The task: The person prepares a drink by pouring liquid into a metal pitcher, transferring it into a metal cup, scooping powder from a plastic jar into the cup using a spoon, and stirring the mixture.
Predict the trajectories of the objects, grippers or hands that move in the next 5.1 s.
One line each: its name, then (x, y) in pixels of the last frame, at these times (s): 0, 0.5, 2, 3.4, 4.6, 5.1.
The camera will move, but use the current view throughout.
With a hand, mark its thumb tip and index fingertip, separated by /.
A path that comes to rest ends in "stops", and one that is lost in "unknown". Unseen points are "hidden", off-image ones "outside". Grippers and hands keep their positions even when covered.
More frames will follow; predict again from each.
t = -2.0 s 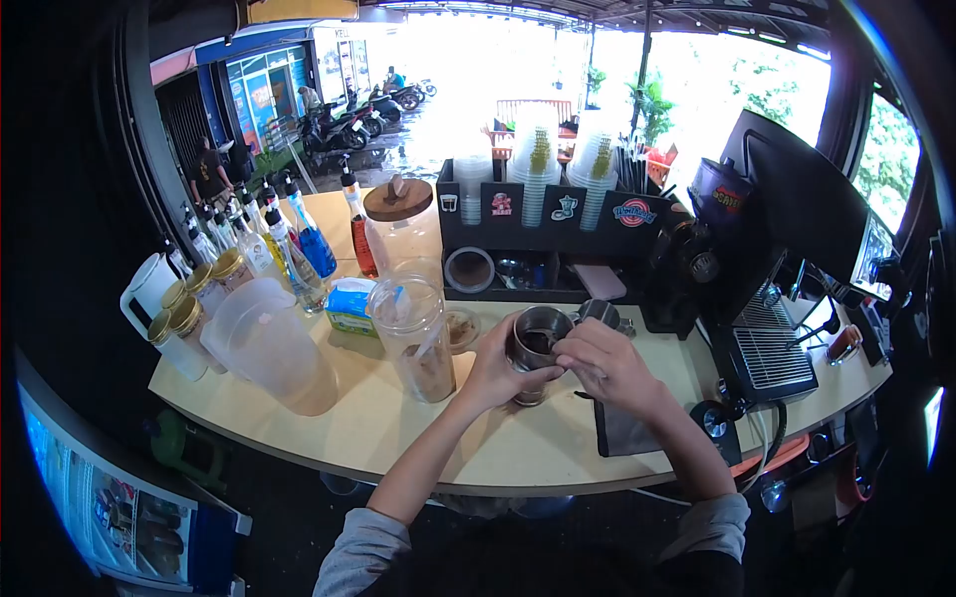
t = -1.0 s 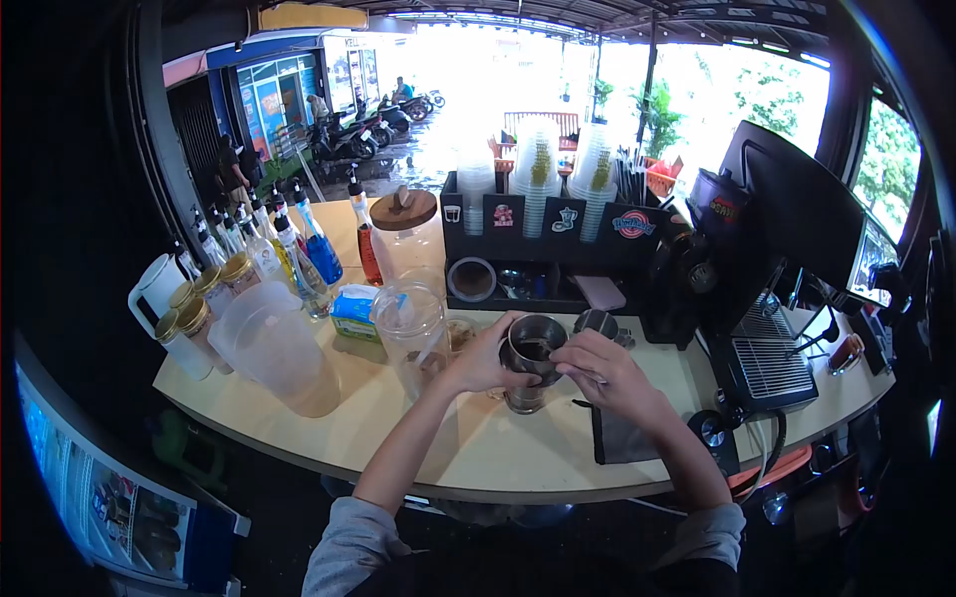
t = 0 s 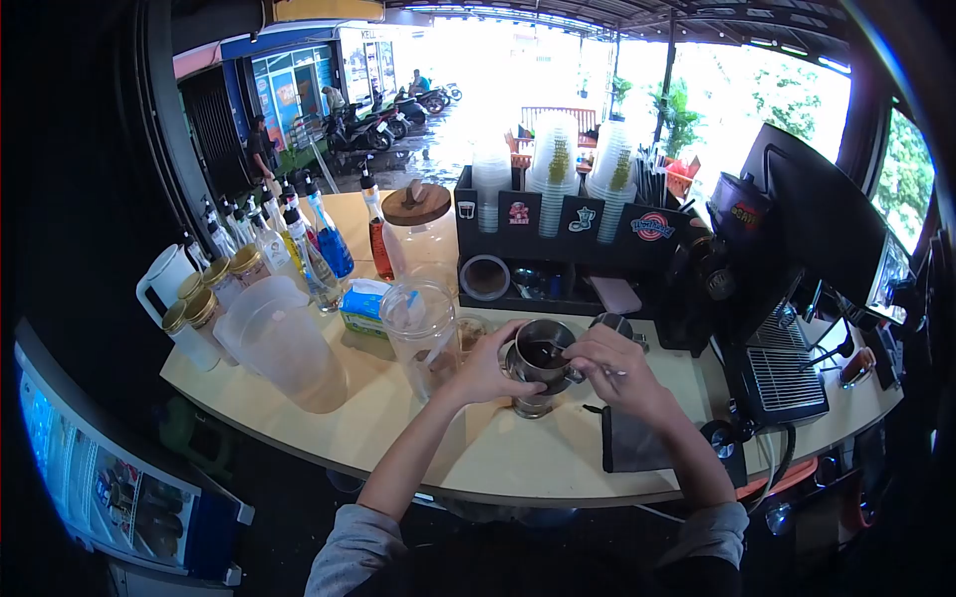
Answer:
metal spoon: (587, 363) (591, 356) (593, 369) (592, 356) (595, 350) (583, 319)
left hand: (541, 391)/(536, 325) (541, 393)/(534, 323) (541, 392)/(533, 328) (550, 389)/(544, 326) (540, 379)/(560, 308) (539, 384)/(559, 311)
right hand: (571, 364)/(570, 356) (576, 357)/(573, 352) (570, 367)/(572, 361) (577, 357)/(575, 350) (595, 347)/(581, 348) (581, 311)/(571, 325)

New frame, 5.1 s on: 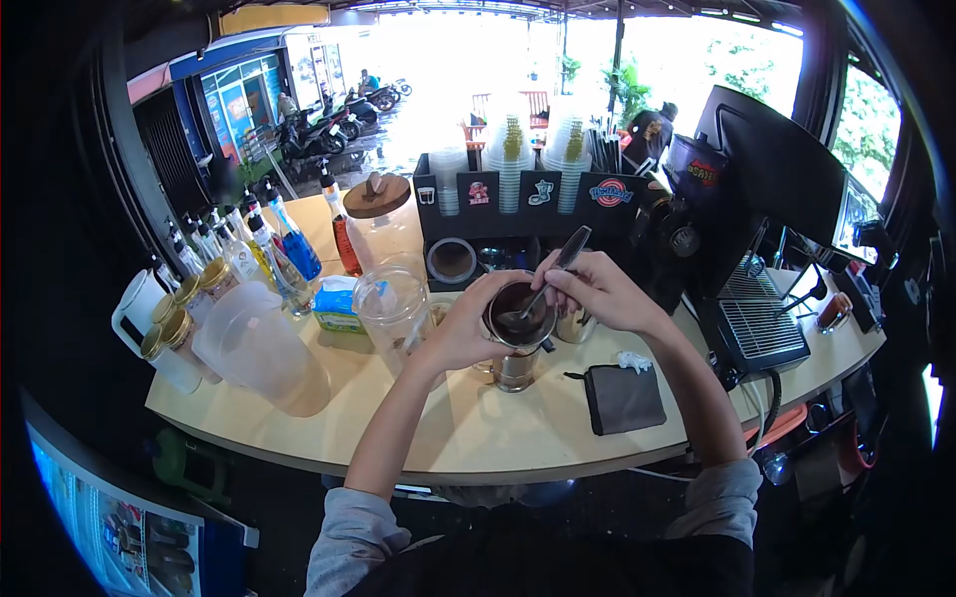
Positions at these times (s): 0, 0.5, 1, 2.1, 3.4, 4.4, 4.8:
metal spoon: (551, 278) (534, 283) (550, 276) (598, 343) (553, 389) stops
small steel pitcher: (575, 324) (575, 324) (575, 324) (575, 324) (581, 310) (566, 267) (533, 263)
left hand: (518, 352)/(527, 278) (518, 355)/(524, 280) (517, 354)/(520, 281) (533, 331)/(507, 270) (534, 355)/(508, 296) stops
right hand: (549, 273)/(540, 289) (535, 279)/(531, 298) (547, 267)/(539, 285) (600, 341)/(591, 327) (613, 303)/(613, 300) (597, 251)/(609, 249) (562, 258)/(577, 245)

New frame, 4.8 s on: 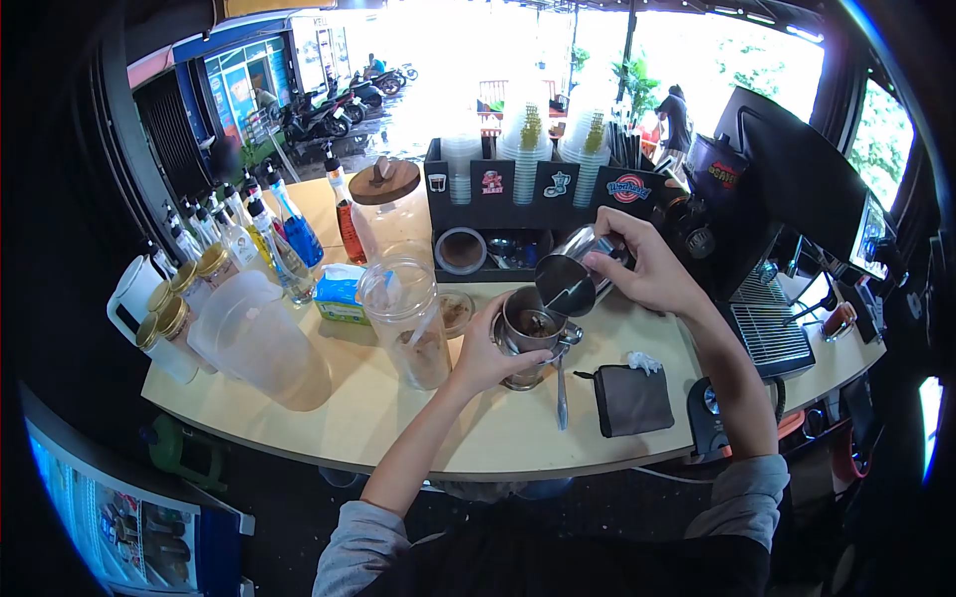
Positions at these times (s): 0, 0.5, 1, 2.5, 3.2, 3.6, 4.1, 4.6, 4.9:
steel coffee filter cup: (532, 322) (532, 326) (532, 324) (510, 331) stops
small steel pitcher: (577, 273) (550, 265) (546, 261) (319, 293) (302, 395) (300, 381) stops
large translucent plastic jug: (263, 340) (263, 340) (263, 340) (263, 340) (272, 335) (239, 337) (225, 337) stops
left hand: (546, 358)/(521, 294) (547, 358)/(519, 295) (547, 357)/(518, 294) (301, 385)/(281, 362) (210, 316)/(223, 291) (195, 307)/(206, 278) (205, 323)/(208, 283) (226, 333)/(224, 291) (226, 334)/(225, 292)
right hand: (586, 259)/(602, 246) (558, 258)/(573, 241) (552, 260)/(563, 242) (389, 218)/(407, 224) (352, 365)/(363, 375) (349, 358)/(357, 370) (339, 358)/(343, 364) stops

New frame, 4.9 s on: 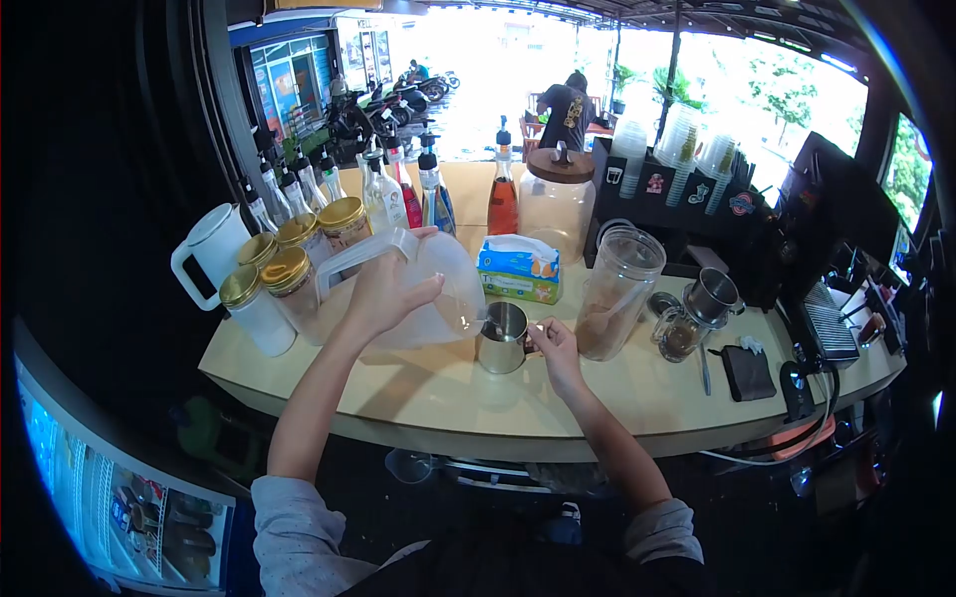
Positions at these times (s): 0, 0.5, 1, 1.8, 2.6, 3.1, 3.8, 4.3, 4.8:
left hand: (432, 281)/(430, 233) (437, 278)/(429, 227) (430, 276)/(425, 229) (434, 280)/(426, 228) (425, 278)/(422, 230) (427, 273)/(416, 226) (388, 242)/(388, 218) (357, 240)/(372, 219) (370, 300)/(362, 272)

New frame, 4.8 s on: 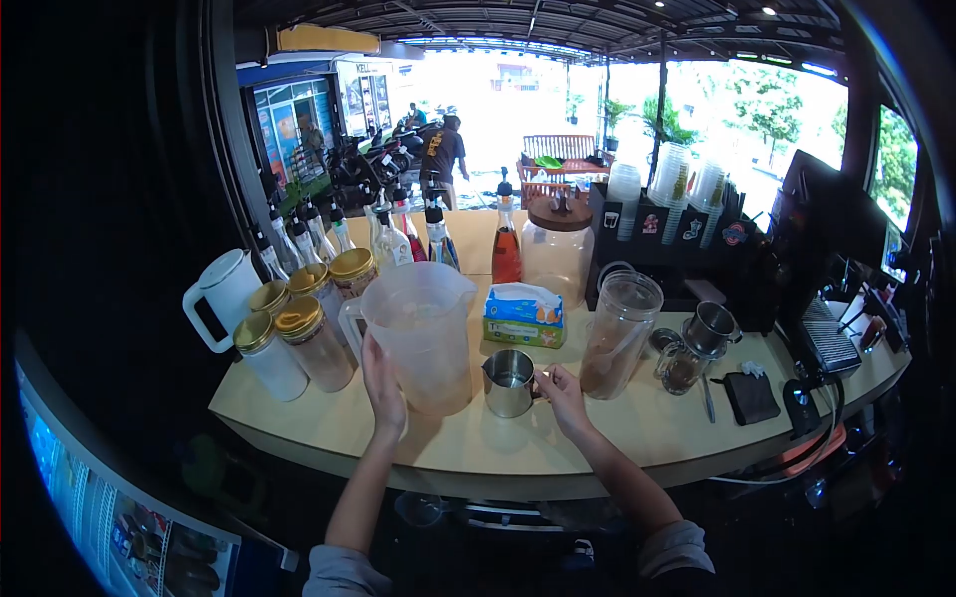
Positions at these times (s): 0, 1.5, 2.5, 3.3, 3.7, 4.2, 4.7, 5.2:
small steel pitcher: (509, 382) (778, 303) (749, 286) (740, 282) (746, 279) (754, 282) (752, 285) (759, 291)
left hand: (385, 350)/(376, 322) (720, 347)/(698, 294) (710, 357)/(688, 314) stops
right hand: (536, 372)/(541, 385) (795, 279)/(800, 285) (749, 267)/(757, 265) (739, 265)/(747, 259) (745, 263)/(753, 262) (753, 266)/(763, 264) (753, 268)/(759, 266) (760, 274)/(766, 271)

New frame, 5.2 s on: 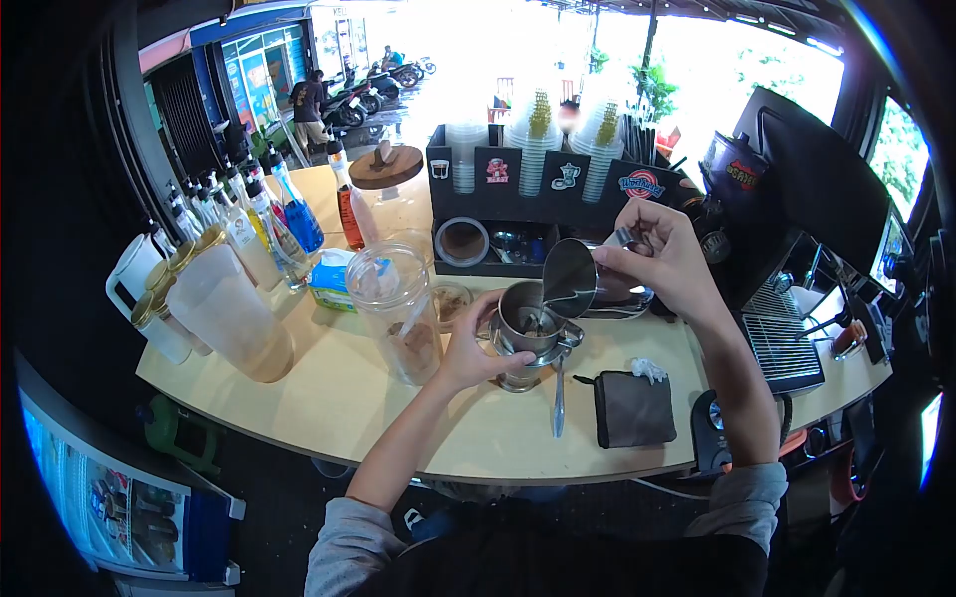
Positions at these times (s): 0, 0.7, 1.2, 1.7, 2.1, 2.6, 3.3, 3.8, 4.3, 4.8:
small steel pitcher: (593, 279) (602, 268) (583, 262) (582, 258) (603, 276) (594, 309) stops
right hand: (596, 250)/(617, 246) (603, 242)/(625, 242) (583, 235)/(605, 234) (592, 227)/(612, 228) (626, 247)/(640, 256) (619, 290)/(631, 300) (615, 312)/(613, 312) stops

